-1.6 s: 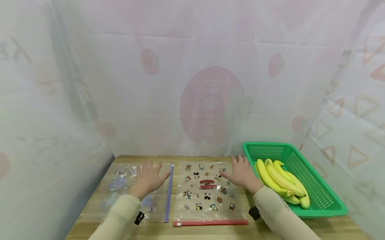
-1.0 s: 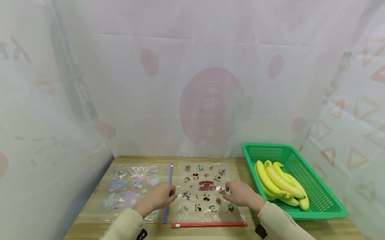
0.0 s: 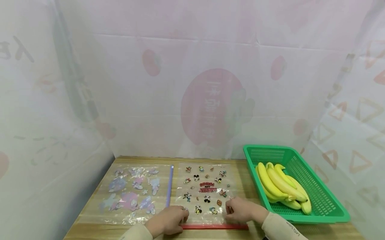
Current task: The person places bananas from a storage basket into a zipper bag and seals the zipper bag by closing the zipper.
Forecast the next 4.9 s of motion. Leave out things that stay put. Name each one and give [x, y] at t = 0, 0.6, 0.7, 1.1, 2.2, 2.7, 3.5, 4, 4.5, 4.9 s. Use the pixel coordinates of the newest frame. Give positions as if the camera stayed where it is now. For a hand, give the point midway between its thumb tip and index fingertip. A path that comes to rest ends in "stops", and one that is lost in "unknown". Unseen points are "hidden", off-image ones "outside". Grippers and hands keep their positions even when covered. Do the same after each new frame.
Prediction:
clear cartoon-print bag with red zipper: [208, 195] [207, 193] [206, 192] [204, 187] [206, 186] [211, 189] [211, 197] [199, 189] [187, 192] [185, 192]
left hand: [179, 226] [180, 218] [181, 216] [187, 213] [199, 213] [193, 203] [179, 192] [162, 187] [150, 190] [170, 187]
right hand: [221, 216] [219, 221] [219, 218] [223, 200] [221, 186] [226, 178] [230, 179] [225, 179] [210, 179] [205, 178]

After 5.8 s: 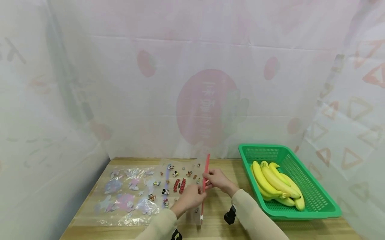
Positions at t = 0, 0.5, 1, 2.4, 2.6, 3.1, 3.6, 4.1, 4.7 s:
left hand: [198, 195] [197, 194] [199, 192] [189, 180] [190, 176] [190, 173] [192, 171] [182, 166] [169, 171]
right hand: [198, 176] [198, 172] [199, 175] [204, 174] [204, 173] [198, 178] [202, 181] [205, 180] [207, 179]

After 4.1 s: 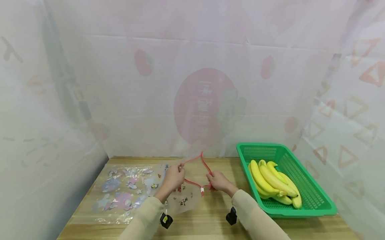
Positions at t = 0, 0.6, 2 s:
left hand: [180, 165] [166, 170] [179, 172]
right hand: [202, 178] [204, 178] [217, 165]

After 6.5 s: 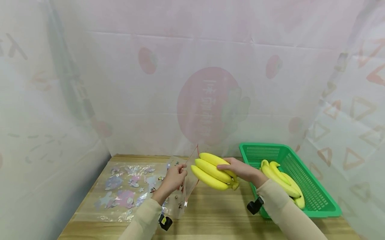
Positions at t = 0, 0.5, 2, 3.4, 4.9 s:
clear cartoon-print bag with red zipper: [177, 185] [177, 185] [182, 186] [181, 184] [184, 181]
bunch of yellow bananas: [214, 171] [213, 178] [203, 179] [195, 177] [188, 176]
left hand: [182, 167] [182, 168] [183, 168] [185, 164] [182, 158]
right hand: [210, 167] [208, 174] [199, 176] [193, 174] [191, 167]

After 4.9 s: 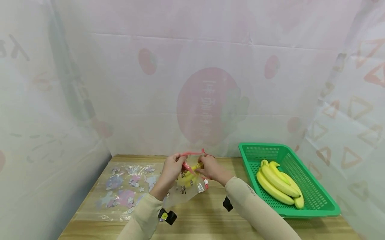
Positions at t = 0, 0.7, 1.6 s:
right hand: [191, 166] [192, 167] [218, 159]

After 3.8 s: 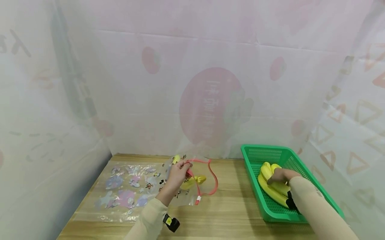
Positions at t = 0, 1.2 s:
single yellow banana: [277, 184] [264, 163]
right hand: [265, 182] [250, 160]

